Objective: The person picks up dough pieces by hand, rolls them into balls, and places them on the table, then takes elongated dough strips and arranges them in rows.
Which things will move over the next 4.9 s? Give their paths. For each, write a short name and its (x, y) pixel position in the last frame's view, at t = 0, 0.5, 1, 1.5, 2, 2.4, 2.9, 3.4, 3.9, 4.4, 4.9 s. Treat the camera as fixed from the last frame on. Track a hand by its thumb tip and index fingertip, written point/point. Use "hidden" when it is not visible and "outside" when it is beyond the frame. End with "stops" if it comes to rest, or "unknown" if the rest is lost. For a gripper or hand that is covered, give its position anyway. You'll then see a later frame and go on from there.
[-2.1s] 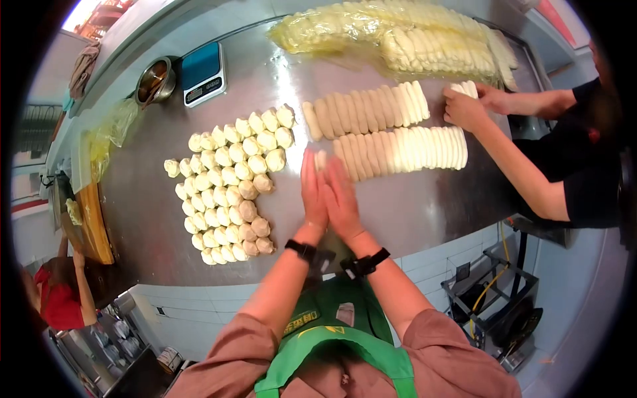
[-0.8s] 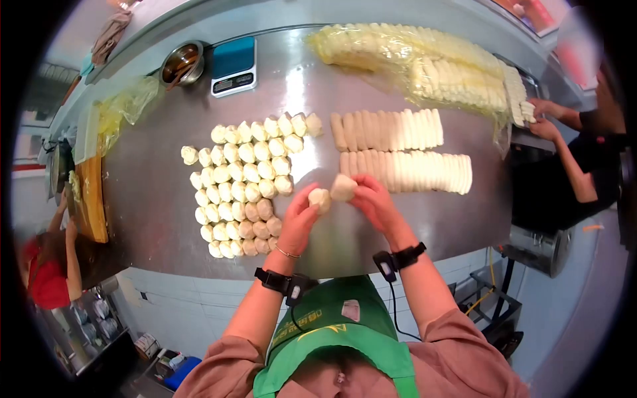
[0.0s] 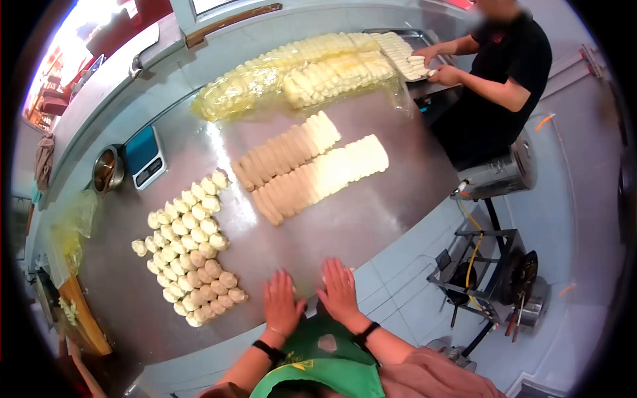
dough piece: (269, 275) (282, 293) (286, 277) (282, 256) (246, 207) (251, 213) stops
dough piece: (310, 258) (337, 276) (328, 267) (290, 254) (250, 205) (258, 209) stops
dough piece: (209, 185) (209, 185) (209, 185) (209, 185) (209, 185) (209, 185) (228, 202) (250, 219) (273, 237) hidden hidden
dough piece: (220, 179) (220, 179) (220, 179) (220, 179) (220, 179) (220, 179) (220, 179) (223, 185) (325, 223) (337, 225) (349, 226)
left hand: (301, 291)/(284, 265) (303, 297)/(285, 271) (291, 281)/(283, 261) (281, 262)/(270, 248) (252, 206)/(235, 193) (240, 202)/(223, 185) (215, 197)/(206, 182) (216, 185)/(216, 170) (276, 237)/(275, 228) (298, 255)/(280, 229) (288, 249)/(267, 224)
right hand: (318, 278)/(327, 254) (320, 283)/(329, 258) (325, 268)/(325, 251) (297, 262)/(293, 247) (297, 233)/(289, 227) (279, 224)/(276, 216) (225, 178)/(225, 175) (228, 188)/(224, 180) (316, 227)/(317, 223) (331, 216)/(348, 194) (333, 211)/(350, 191)

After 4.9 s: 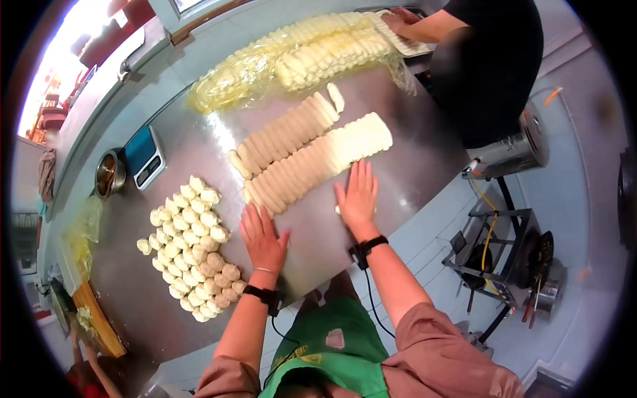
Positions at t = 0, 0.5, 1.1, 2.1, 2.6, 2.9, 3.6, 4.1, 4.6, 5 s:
dough piece: hidden hidden (294, 244) (228, 163) (228, 165) stops
dough piece: (353, 210) (349, 203) (301, 242) (235, 159) (234, 162) (234, 164) stops
dough piece: (210, 196) (210, 196) (210, 196) (210, 196) (209, 196) (214, 214) (257, 248) (288, 269) (295, 265) (293, 271)
dough piece: (197, 184) (197, 184) (197, 184) (197, 184) (197, 184) (198, 186) (279, 218) (343, 241) (341, 237) (341, 244)
left hand: (290, 237)/(267, 213) (288, 245)/(272, 221) (296, 252)/(286, 237) (237, 159)/(216, 154) (215, 196)/(206, 189) (212, 218)/(200, 207) (301, 279)/(289, 256) (300, 269)/(280, 246) (312, 271)/(293, 244) (315, 278)/(299, 250)
right hand: (335, 195)/(352, 172) (337, 197)/(351, 174) (307, 248)/(305, 235) (312, 207)/(303, 202) (205, 175)/(208, 168) (193, 184)/(194, 177) (328, 249)/(329, 223) (330, 240)/(341, 213) (328, 237)/(339, 210) (331, 247)/(336, 221)

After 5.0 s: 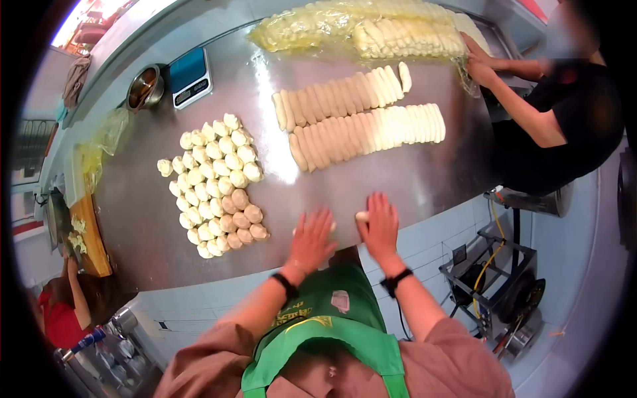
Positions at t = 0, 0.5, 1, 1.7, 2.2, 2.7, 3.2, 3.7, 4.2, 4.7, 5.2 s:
dough piece: (315, 229) (319, 222) (322, 215) (277, 164) (291, 149) (288, 151) stops
dough piece: (370, 217) (371, 210) (366, 211) (285, 161) (297, 147) (295, 150) stops
dough piece: (252, 172) (252, 172) (252, 172) (252, 172) (252, 172) (253, 171) (278, 201) hidden hidden hidden (295, 197)
dough piece: (247, 154) (247, 154) (247, 154) (247, 154) (247, 154) (247, 154) (287, 169) (363, 212) (364, 202) (364, 191) (352, 222)
left hand: (336, 242)/(330, 210) (335, 236)/(333, 205) (321, 223)/(321, 203) (283, 177)/(271, 162) (293, 145)/(275, 129) (256, 170)/(241, 164) (271, 202)/(268, 187) (333, 231)/(332, 203) (332, 227)/(329, 195) (332, 217)/(330, 187) (300, 205)/(299, 192)
right hand: (360, 216)/(374, 193) (362, 209)/(375, 185) (367, 216)/(369, 206) (297, 176)/(294, 159) (336, 197)/(331, 194) (252, 152)/(260, 147) (289, 161)/(285, 158) (352, 206)/(369, 184) (354, 196)/(372, 175) (354, 190)/(370, 169) (351, 225)/(353, 213)

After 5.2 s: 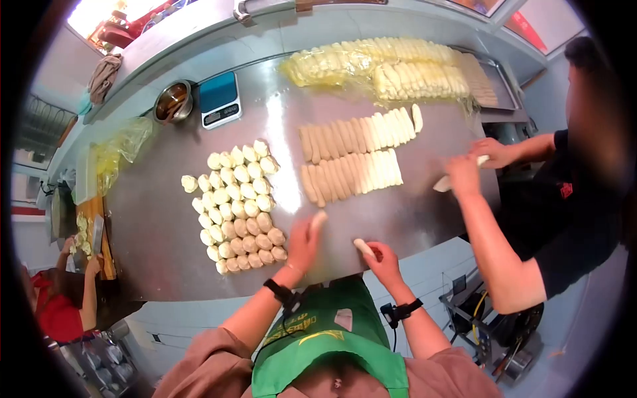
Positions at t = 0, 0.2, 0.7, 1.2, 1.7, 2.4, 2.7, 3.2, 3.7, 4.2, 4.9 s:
dough piece: (317, 224) (293, 151) (296, 138) (291, 138) (292, 141) (292, 147) stops
dough piece: (365, 249) (358, 228) (304, 148) (300, 146) stops
dough piece: (269, 165) (269, 165) (269, 165) (269, 165) (256, 169) hidden hidden hidden hidden (332, 243) (313, 222)
dough piece: (261, 148) (261, 148) (261, 148) (261, 148) (259, 147) hidden hidden hidden (368, 218) (367, 229) (323, 222)
left hand: (321, 231)/(320, 219) (296, 153)/(291, 148) (285, 144)/(278, 135) (304, 144)/(289, 131) (274, 169)/(265, 157) (334, 252)/(338, 234) (357, 240)/(355, 212) (359, 227)/(356, 200) (349, 232)/(350, 207) (343, 244)/(343, 222) (316, 230)/(307, 216)
right hand: (366, 251)/(368, 240) (358, 220)/(356, 215) (305, 149)/(309, 143) (329, 164)/(325, 162) (255, 148)/(257, 138) (369, 236)/(369, 224) (365, 216)/(377, 197) (363, 214)/(379, 194) (360, 219)/(371, 200) (361, 228)/(369, 208) (325, 229)/(327, 217)

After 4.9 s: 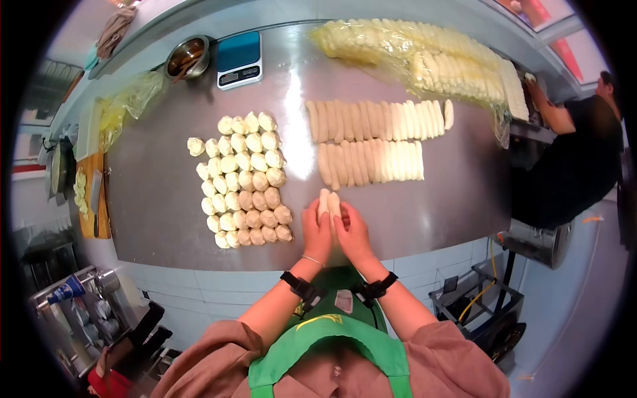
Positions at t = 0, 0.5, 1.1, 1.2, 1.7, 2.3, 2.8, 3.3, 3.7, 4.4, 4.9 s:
dough piece: (323, 204) (303, 172) (304, 111) (307, 110) (306, 114) stops
dough piece: (334, 206) (312, 170) (312, 109) (315, 109) (314, 114) (312, 119) stops
dough piece: (270, 140) (270, 140) (270, 140) (270, 140) (289, 169) (314, 207) hidden hidden hidden (332, 236) (338, 217)
dough piece: (267, 121) (267, 121) (267, 121) (267, 121) (267, 120) (347, 189) (367, 204) (383, 217) (377, 227) (373, 237) (346, 217)
left hand: (326, 214)/(319, 197) (315, 177)/(296, 163) (316, 110)/(300, 95) (319, 109)/(302, 94) (275, 141)/(263, 130) (320, 207)/(319, 195) (356, 228)/(357, 200) (361, 219)/(360, 186) (350, 236)/(353, 206) (341, 243)/(347, 222) (344, 228)/(332, 209)
right hand: (337, 215)/(340, 203) (321, 183)/(316, 166) (363, 202)/(358, 197) (360, 200)/(354, 196) (271, 119)/(276, 111) (353, 174)/(341, 172) (374, 212)/(391, 191) (376, 205)/(397, 186) (366, 226)/(383, 204) (368, 240)/(375, 222) (351, 227)/(351, 213)

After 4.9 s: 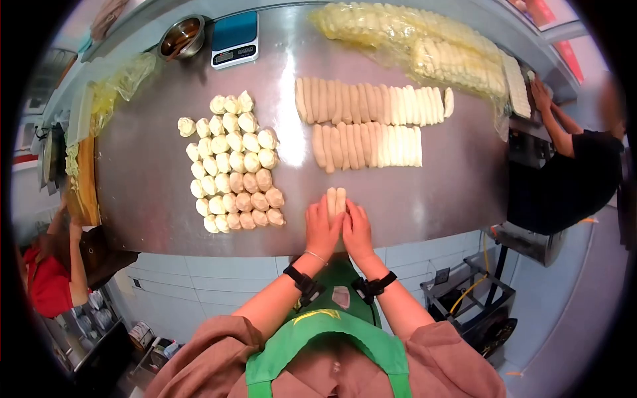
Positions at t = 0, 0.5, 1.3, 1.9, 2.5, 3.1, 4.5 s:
dough piece: (331, 202) (278, 91) (286, 101) stops
dough piece: (340, 202) (287, 89) (294, 98) stops
dough piece: (268, 157) hidden hidden hidden hidden hidden (301, 183)
dough piece: (267, 138) (267, 138) (264, 138) (371, 213) (354, 239) (367, 200) (311, 182)
left hand: (338, 213)/(326, 193) (288, 93)/(270, 84) (253, 145)/(248, 134) (310, 231)/(322, 214) (328, 248)/(332, 222) (344, 206)/(344, 176) (317, 186)/(301, 169)
right hand: (345, 212)/(345, 197) (350, 189)/(344, 183) (270, 137)/(271, 128) (368, 220)/(369, 198) (347, 232)/(362, 211) (357, 194)/(377, 174) (325, 196)/(323, 177)

